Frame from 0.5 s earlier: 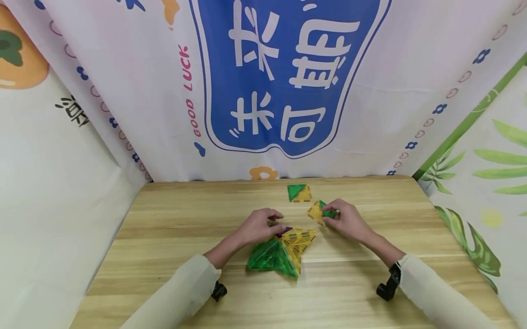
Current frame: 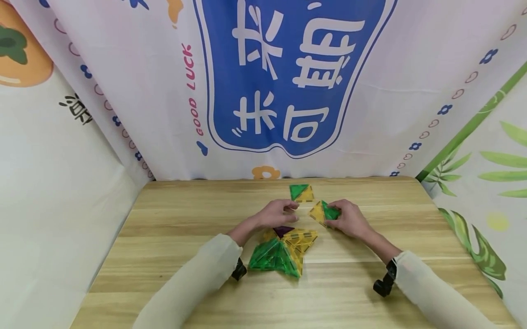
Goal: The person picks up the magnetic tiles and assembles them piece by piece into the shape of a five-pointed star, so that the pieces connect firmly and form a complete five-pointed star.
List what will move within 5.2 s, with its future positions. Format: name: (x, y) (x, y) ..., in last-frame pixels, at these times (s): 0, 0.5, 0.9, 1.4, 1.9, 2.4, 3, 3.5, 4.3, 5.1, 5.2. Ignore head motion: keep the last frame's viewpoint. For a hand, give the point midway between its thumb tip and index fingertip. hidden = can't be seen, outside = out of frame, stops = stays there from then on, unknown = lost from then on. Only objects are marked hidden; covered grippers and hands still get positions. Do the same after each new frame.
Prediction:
green and yellow triangle tile pair: (324, 212) (321, 214) (318, 215) (316, 214) (309, 211) (286, 213) (283, 219) (283, 222) (284, 223) (302, 238) (303, 238)
left hand: (291, 212) (301, 215) (302, 214) (301, 212) (294, 206) (271, 207) (266, 212) (269, 218) (268, 242) stops
right hand: (318, 214) (315, 217) (311, 220) (308, 218) (303, 209) (282, 211) (280, 217) (282, 221) (279, 219) (302, 234) (304, 235)

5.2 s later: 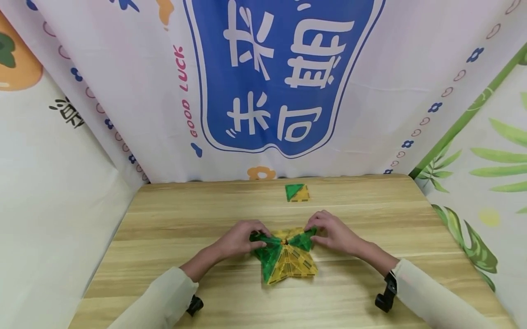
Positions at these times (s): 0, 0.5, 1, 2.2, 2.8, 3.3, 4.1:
green and yellow triangle tile pair: (297, 193) (297, 193) (297, 193) (284, 201) (284, 207) (286, 211) (283, 223)
left hand: (262, 242) (267, 226) (270, 200) (274, 202) (272, 203) (275, 206) (270, 216)
right hand: (299, 235) (300, 222) (298, 199) (285, 202) (283, 207) (285, 207) (283, 218)

